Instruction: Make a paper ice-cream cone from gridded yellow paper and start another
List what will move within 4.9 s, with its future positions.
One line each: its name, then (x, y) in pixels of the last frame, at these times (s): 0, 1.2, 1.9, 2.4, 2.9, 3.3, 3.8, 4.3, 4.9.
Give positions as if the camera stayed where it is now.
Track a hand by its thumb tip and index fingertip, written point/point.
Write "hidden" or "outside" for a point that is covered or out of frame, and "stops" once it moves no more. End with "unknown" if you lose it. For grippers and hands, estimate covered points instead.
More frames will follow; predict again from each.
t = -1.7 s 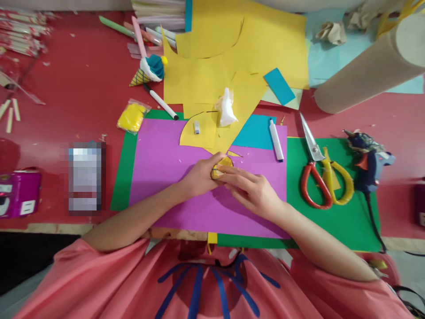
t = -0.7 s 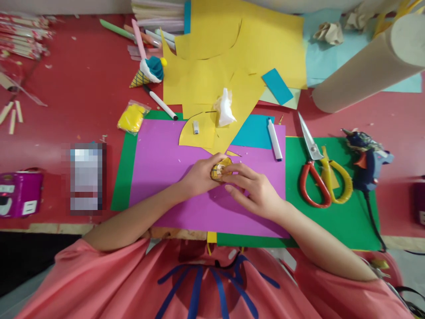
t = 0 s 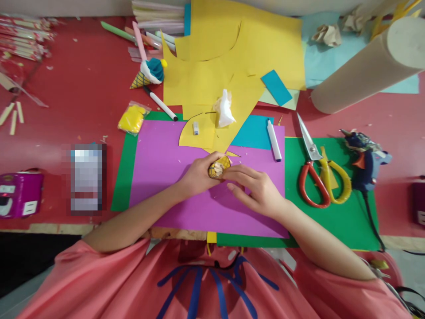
gridded yellow paper cone: (219, 167) (223, 166) (217, 175) (216, 173) (216, 169) (215, 167) (216, 172) (216, 169) (221, 172)
left hand: (225, 178)/(225, 166) (237, 181)/(231, 179) (228, 188)/(220, 180) (229, 188)/(222, 179) (230, 183)/(223, 173) (232, 184)/(222, 172) (229, 192)/(222, 178) (232, 189)/(219, 178) (226, 182)/(226, 163)
right hand: (230, 187)/(219, 180) (229, 176)/(227, 168) (226, 196)/(212, 185) (224, 195)/(213, 181) (228, 188)/(216, 177) (235, 182)/(227, 171) (224, 193)/(220, 182) (231, 186)/(225, 172) (241, 184)/(229, 171)

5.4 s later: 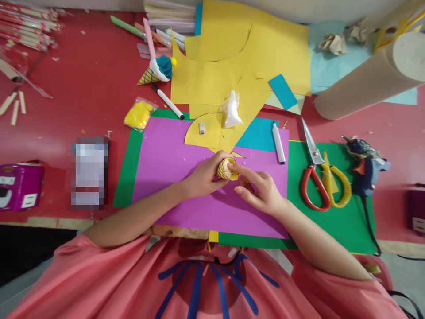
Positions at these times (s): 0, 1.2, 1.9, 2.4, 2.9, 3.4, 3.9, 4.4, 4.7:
gridded yellow paper cone: (227, 169) (220, 157) (225, 164) (221, 159) (219, 159) (218, 156) (220, 158) stops
blue hot glue gun: (367, 167) (367, 167) (391, 163) (328, 158) (271, 166) (273, 166) (271, 169) (267, 170) (272, 167)
left hand: (230, 179)/(232, 162) (229, 164)/(223, 156) (229, 172)/(225, 157) (215, 161)/(217, 151) stops
right hand: (235, 189)/(227, 165) (300, 169)/(295, 173) (364, 181)/(376, 182) (301, 173)/(298, 172) (254, 179)/(259, 181) (260, 179)/(267, 184) (258, 183)/(260, 183) (259, 183)/(266, 187) (259, 181)/(261, 183)

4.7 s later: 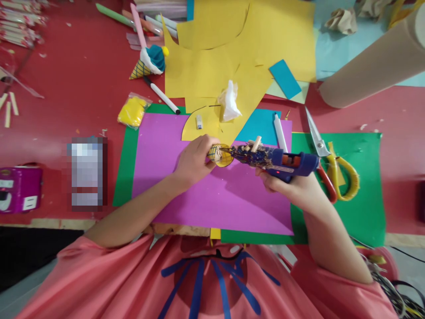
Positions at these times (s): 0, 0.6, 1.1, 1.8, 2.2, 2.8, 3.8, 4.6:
gridded yellow paper cone: (220, 155) (220, 157) (220, 153) (222, 159) (217, 149) (222, 150) (225, 152) (224, 163)
blue hot glue gun: (274, 161) (272, 160) (276, 164) (268, 162) (339, 136) (405, 161) (400, 166) (400, 166)
pale green paper sheet: (299, 95) (299, 95) (299, 95) (299, 95) (299, 95) (299, 95) (299, 95) (269, 86)
left hand: (215, 156)/(216, 146) (216, 159)/(218, 148) (214, 156)/(215, 146) (219, 161)/(220, 151) (218, 154)/(215, 143) (221, 156)/(218, 143) (218, 158)/(224, 147) (233, 138)/(240, 112)
right hand: (260, 177)/(263, 178) (260, 175)/(264, 176) (263, 178)/(264, 177) (257, 175)/(260, 175) (311, 155)/(311, 159) (388, 168)/(394, 178) (266, 142)/(261, 137) (268, 102)/(256, 94)

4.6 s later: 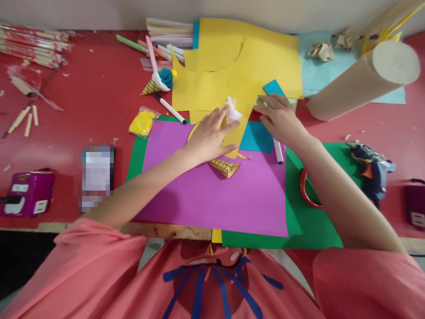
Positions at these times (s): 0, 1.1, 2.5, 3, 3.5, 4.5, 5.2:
gridded yellow paper cone: (226, 168) (226, 168) (226, 168) (223, 169) (220, 170) (242, 161) (239, 163)
pale green paper sheet: (263, 103) hidden (254, 134) (187, 153) (190, 233) (196, 213) (196, 213)
large yellow paper sheet: (270, 58) (266, 43) (275, 57) stops
yellow paper with curved cutout: (209, 89) (215, 73) (213, 62) stops
yellow paper strip with drawn arc: (231, 136) (222, 122) hidden (190, 113) (190, 113) (190, 113) (236, 91)
left hand: (233, 147)/(239, 124) (225, 132)/(232, 110) unknown
right hand: (263, 116)/(252, 109) (298, 57)/(288, 55) (277, 172)/(260, 168) (245, 190)/(238, 172) (227, 183)/(223, 169) (256, 156)/(256, 156) (253, 161)/(252, 155)

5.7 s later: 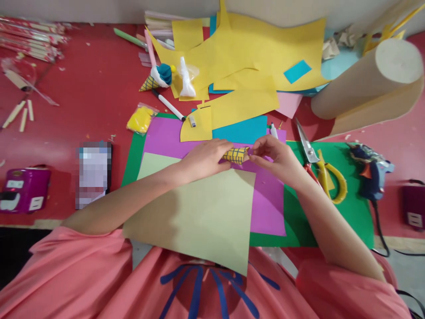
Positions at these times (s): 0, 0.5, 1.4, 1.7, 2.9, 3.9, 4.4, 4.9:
gridded yellow paper cone: (236, 156) (225, 135) (223, 115) (220, 110) hidden hidden hidden hidden
pale green paper sheet: (194, 211) (194, 211) (194, 211) (194, 211) (226, 147) (234, 140) (230, 147) (230, 147)
short white marker: (274, 131) (274, 131) (274, 131) (285, 134) (290, 142) stops
left hand: (229, 162)/(235, 149) (215, 144)/(218, 139) (212, 119)/(217, 110) (201, 109)/(210, 94) (189, 148)/(187, 145) (206, 206)/(212, 173) (211, 212)/(212, 185) (195, 196)/(206, 194)
right hand: (250, 157)/(254, 152) (271, 151)/(258, 152) (271, 153)/(263, 155) (281, 154)/(270, 149) (271, 167)/(267, 164) (238, 210)/(234, 182) (237, 214)/(232, 192) (249, 202)/(241, 199)

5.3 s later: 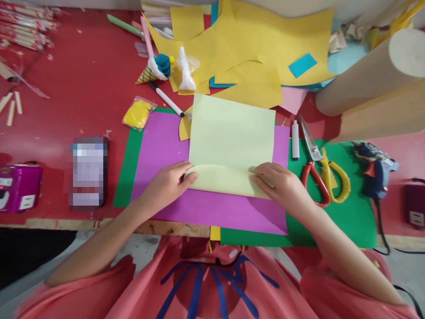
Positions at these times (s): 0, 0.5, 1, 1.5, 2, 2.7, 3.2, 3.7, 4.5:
left hand: (197, 173)/(194, 175) (219, 193)/(226, 174) (212, 184)/(227, 171) (218, 189)/(225, 170) (204, 197)/(210, 172) (204, 195)/(209, 171) (207, 196)/(217, 176) (220, 206)/(229, 184) (222, 209)/(227, 184)
right hand: (255, 176)/(254, 178) (250, 169)/(252, 172) (251, 161)/(253, 164) (251, 161)/(254, 163) stops

